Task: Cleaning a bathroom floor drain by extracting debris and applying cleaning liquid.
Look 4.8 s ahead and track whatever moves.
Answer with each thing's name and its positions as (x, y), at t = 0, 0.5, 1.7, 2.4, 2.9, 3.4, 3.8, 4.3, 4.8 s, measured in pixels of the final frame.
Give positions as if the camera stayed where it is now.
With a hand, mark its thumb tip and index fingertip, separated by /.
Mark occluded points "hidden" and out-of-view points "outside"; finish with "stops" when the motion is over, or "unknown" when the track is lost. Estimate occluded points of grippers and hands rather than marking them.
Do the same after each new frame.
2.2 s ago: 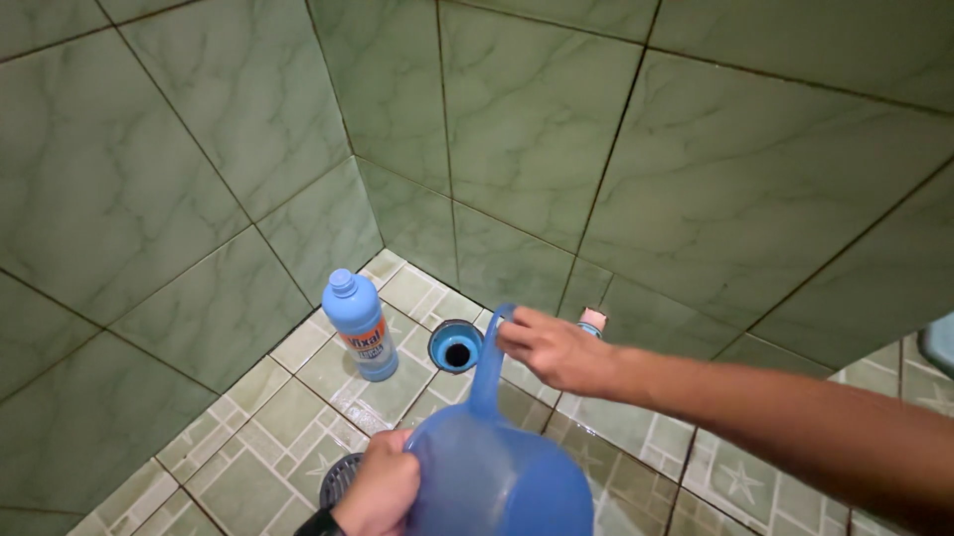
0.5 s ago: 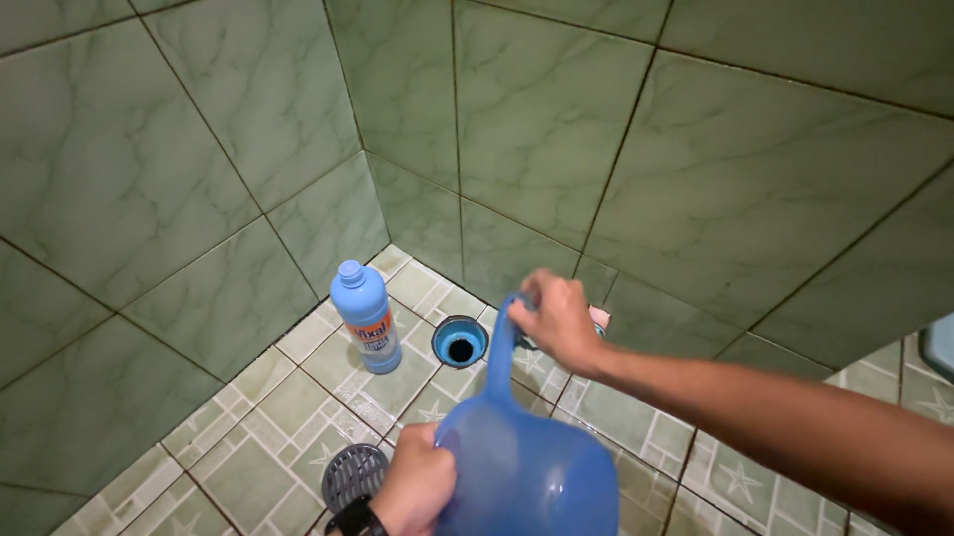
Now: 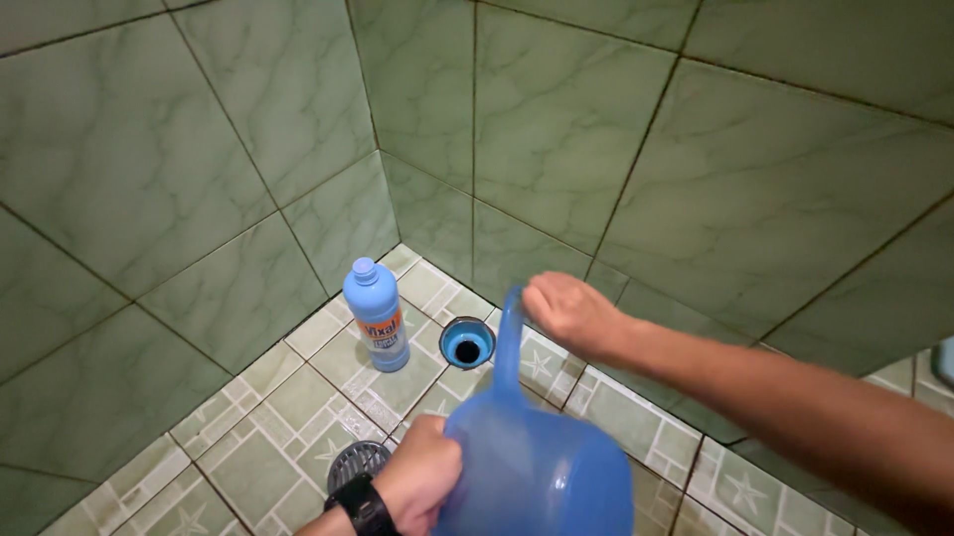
blue plastic water dipper: (532, 462) (523, 473) (527, 474) (507, 468) (474, 442) (449, 460) (449, 470) (463, 450) (461, 454)
blue Vixal cleaner bottle: (379, 319) (379, 319) (379, 319) (379, 319) (379, 319) (379, 319) (379, 319) (454, 268) (628, 413)
dark green scouring pad: hidden hidden (525, 320) (504, 364) (567, 399) (576, 473) stops
left hand: (473, 447)/(497, 449) (451, 462)/(468, 468) (464, 475)/(487, 470) (463, 466)/(476, 472) (466, 463)/(447, 460) (483, 517)/(484, 507) (490, 513)/(484, 497) (500, 491)/(443, 400) (501, 506)/(444, 405)
right hand: (535, 312)/(542, 306) (538, 395)/(544, 389) (514, 322)/(518, 291) (488, 337)/(490, 337) (549, 380)/(563, 380) (577, 395)/(583, 393) (363, 334)/(374, 250) (427, 293)/(427, 230) (575, 426)/(575, 396)

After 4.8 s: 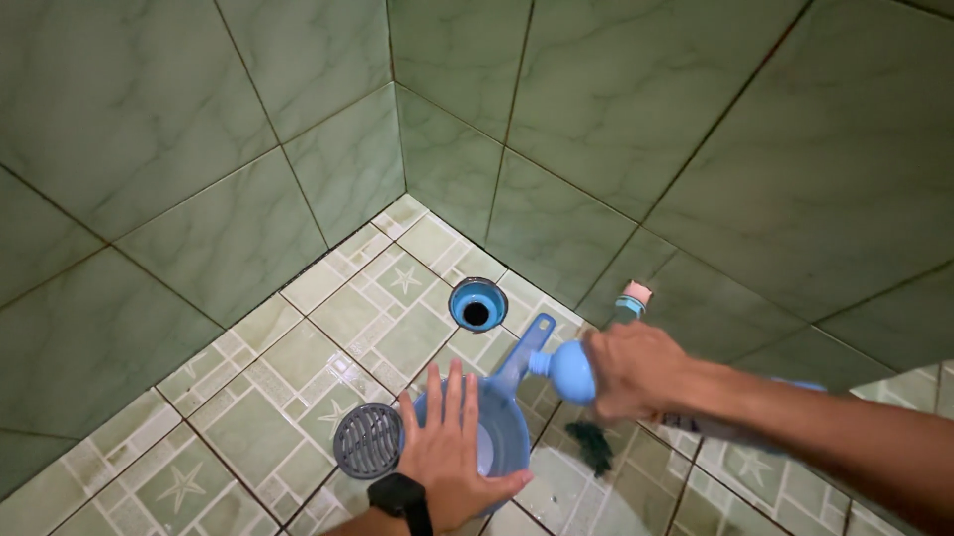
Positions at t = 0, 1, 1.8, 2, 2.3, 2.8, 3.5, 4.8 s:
blue Vixal cleaner bottle: (663, 390) (708, 362) (680, 370) (705, 383) (715, 400) stops
dark green scouring pad: (592, 445) (592, 445) (592, 445) (592, 445) (592, 445) (581, 434) (567, 358) hidden
left hand: (526, 479)/(467, 372) (524, 476)/(468, 373) (525, 476)/(469, 372) (522, 485)/(472, 373) (545, 467)/(489, 368) (544, 463)/(501, 364) (543, 466)/(508, 363) (536, 456)/(486, 369)
right hand: (611, 402)/(610, 370) (638, 377)/(631, 353) (657, 368)/(679, 325) (683, 389)/(698, 359) (674, 448)/(702, 420) (584, 443)/(582, 427) (570, 360)/(568, 347) (536, 383)/(533, 367)

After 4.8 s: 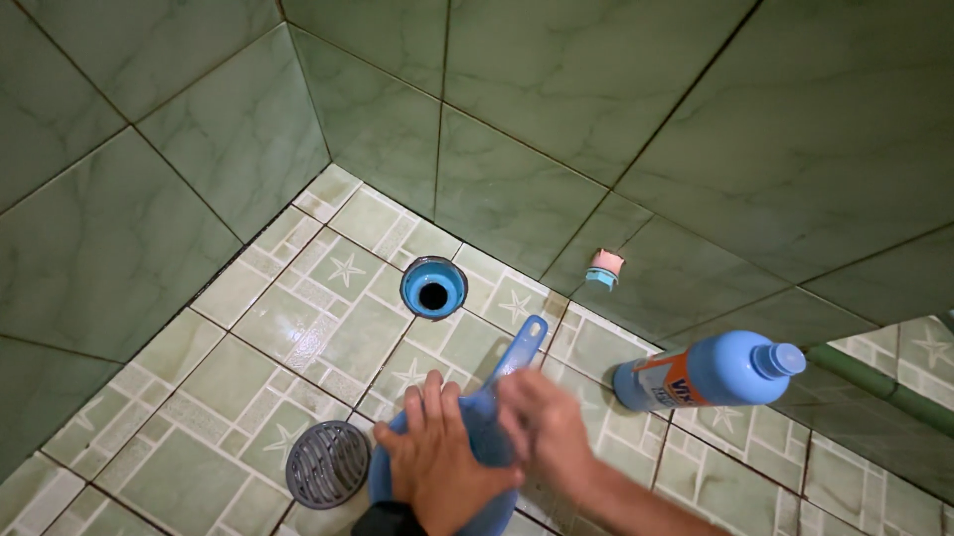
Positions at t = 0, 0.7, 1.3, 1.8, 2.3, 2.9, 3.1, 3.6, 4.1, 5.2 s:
dark green scouring pad: hidden hidden hidden hidden hidden hidden (538, 403) (519, 400) (525, 381) (548, 311)
left hand: (518, 477)/(450, 382) (515, 470)/(451, 378) (519, 461)/(452, 376) (527, 449)/(454, 378) (519, 457)/(456, 372) (528, 436)/(453, 374) (522, 446)/(458, 371) (521, 430)/(467, 372) (525, 434)/(472, 371) (533, 438)/(483, 369)
right hand: (510, 397)/(506, 380) (507, 406)/(503, 397) (512, 411)/(504, 395) (519, 403)/(511, 389) (498, 392)/(501, 384) (531, 350)/(529, 340) (517, 384)/(518, 381) (520, 383)/(511, 382) (534, 336)/(523, 331) (561, 322)/(553, 309)

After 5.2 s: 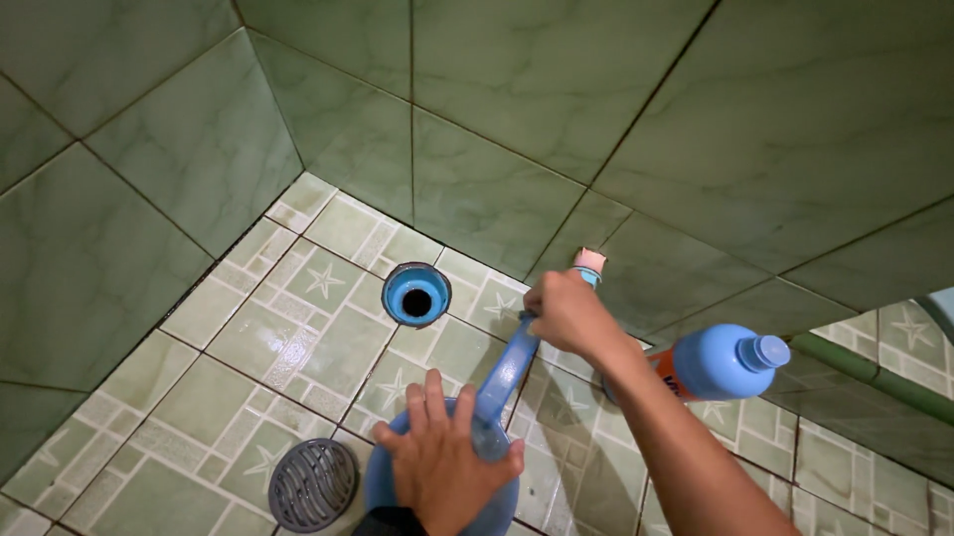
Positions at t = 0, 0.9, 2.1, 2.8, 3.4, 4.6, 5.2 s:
blue plastic water dipper: (455, 454) (454, 465) (463, 462) (461, 456) (489, 475) (467, 486) (476, 413)
blue Vixal cleaner bottle: (698, 368) (698, 368) (698, 368) (698, 368) (698, 368) (698, 384) (647, 393)
dark green scouring pad: (529, 316) hidden hidden hidden (556, 441) stops
left hand: (519, 447)/(466, 380) (517, 456)/(468, 388) (523, 443)/(470, 391) (517, 441)/(466, 383) (532, 432)/(490, 393) (481, 409)/(430, 413) (440, 334)/(464, 347)
right hand: (543, 326)/(534, 313) (531, 393)/(537, 376) (549, 380)/(540, 369) (532, 413)/(521, 393) (582, 453)/(582, 452) (670, 406)/(685, 353) (632, 427)/(624, 352)

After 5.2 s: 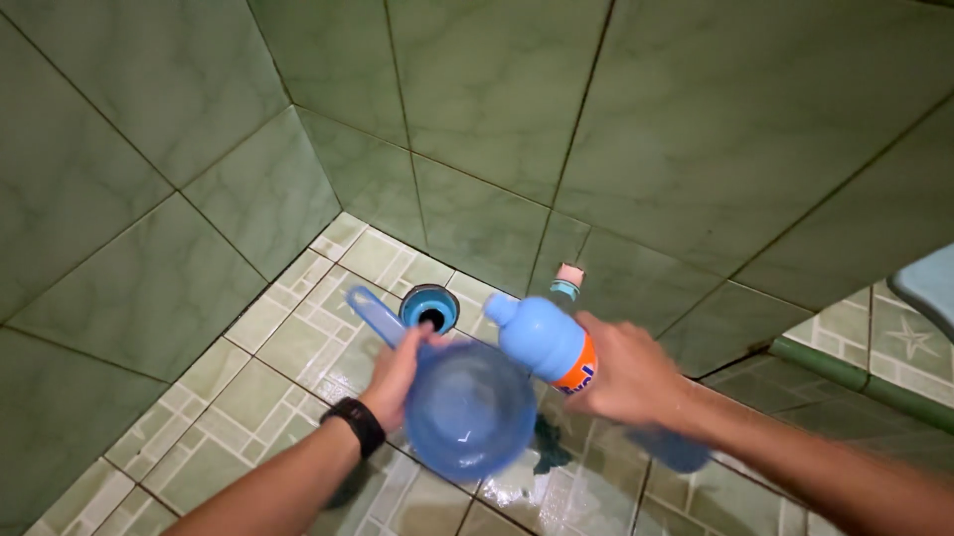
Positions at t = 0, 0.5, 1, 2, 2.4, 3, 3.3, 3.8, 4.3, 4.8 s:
blue plastic water dipper: (461, 399) (417, 320) (414, 325) (438, 331) (423, 331) (433, 369) (435, 378) (431, 383) (433, 382) (433, 373)
blue Vixal cleaner bottle: (584, 372) (633, 353) (627, 340) (585, 293) (615, 307) (600, 336) (613, 343) stops
dark green scouring pad: (549, 445) (549, 445) (549, 445) (549, 445) (549, 445) (549, 445) (549, 445) (549, 445) (506, 405) (499, 398)
left hand: (431, 331)/(453, 344) (384, 275)/(409, 268) (378, 281)/(404, 273) (358, 290)/(406, 286) (347, 278)/(385, 283) (358, 299)/(386, 322) (363, 304)/(386, 329) (374, 308)/(393, 330) (400, 305)/(408, 337) (399, 304)/(413, 327)
right hand: (573, 402)/(571, 341) (599, 372)/(589, 335) (593, 366)/(581, 334) (550, 326)/(533, 296) (580, 350)/(563, 323) (568, 348)/(600, 316) (580, 352)/(616, 323) (548, 432)/(562, 404) (510, 388)/(512, 383) (490, 399)/(489, 411)

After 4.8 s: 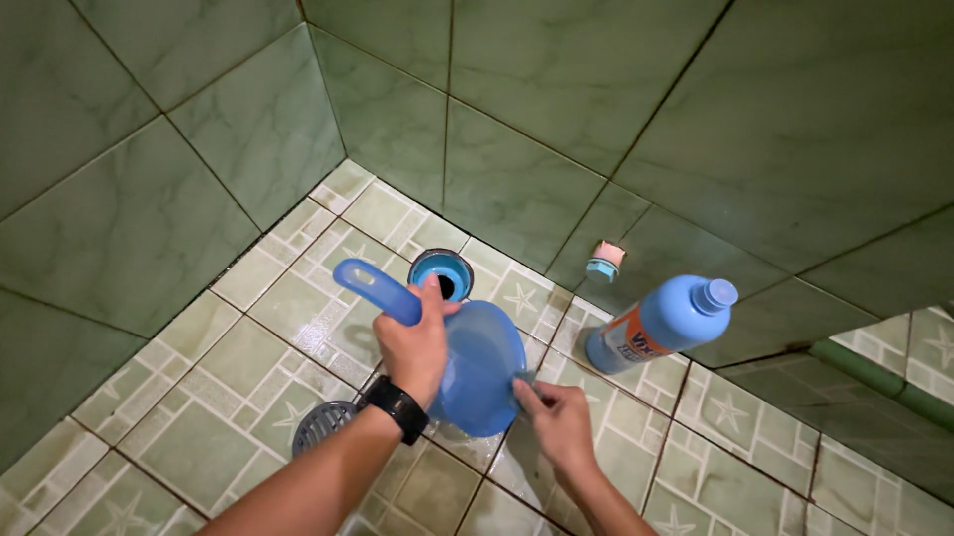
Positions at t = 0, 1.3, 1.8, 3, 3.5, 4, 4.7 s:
blue plastic water dipper: (468, 360) (465, 371) (457, 366) (441, 369) (451, 370) (456, 365) (455, 374)
dark green scouring pad: (523, 386) (508, 331) (449, 327) (429, 346) (447, 352) (449, 305) hidden
left hand: (433, 280)/(445, 306) (441, 264)/(448, 295) (435, 261)/(444, 289) (396, 273)/(401, 296) (423, 267)/(430, 288) (417, 265)/(424, 291) (401, 278)/(406, 298)
right hand: (517, 387)/(514, 400) (501, 340)/(512, 337) (443, 345)/(446, 339) (415, 336)/(429, 337) (430, 337)/(442, 340) (441, 318)/(445, 319) (409, 380)/(411, 380)

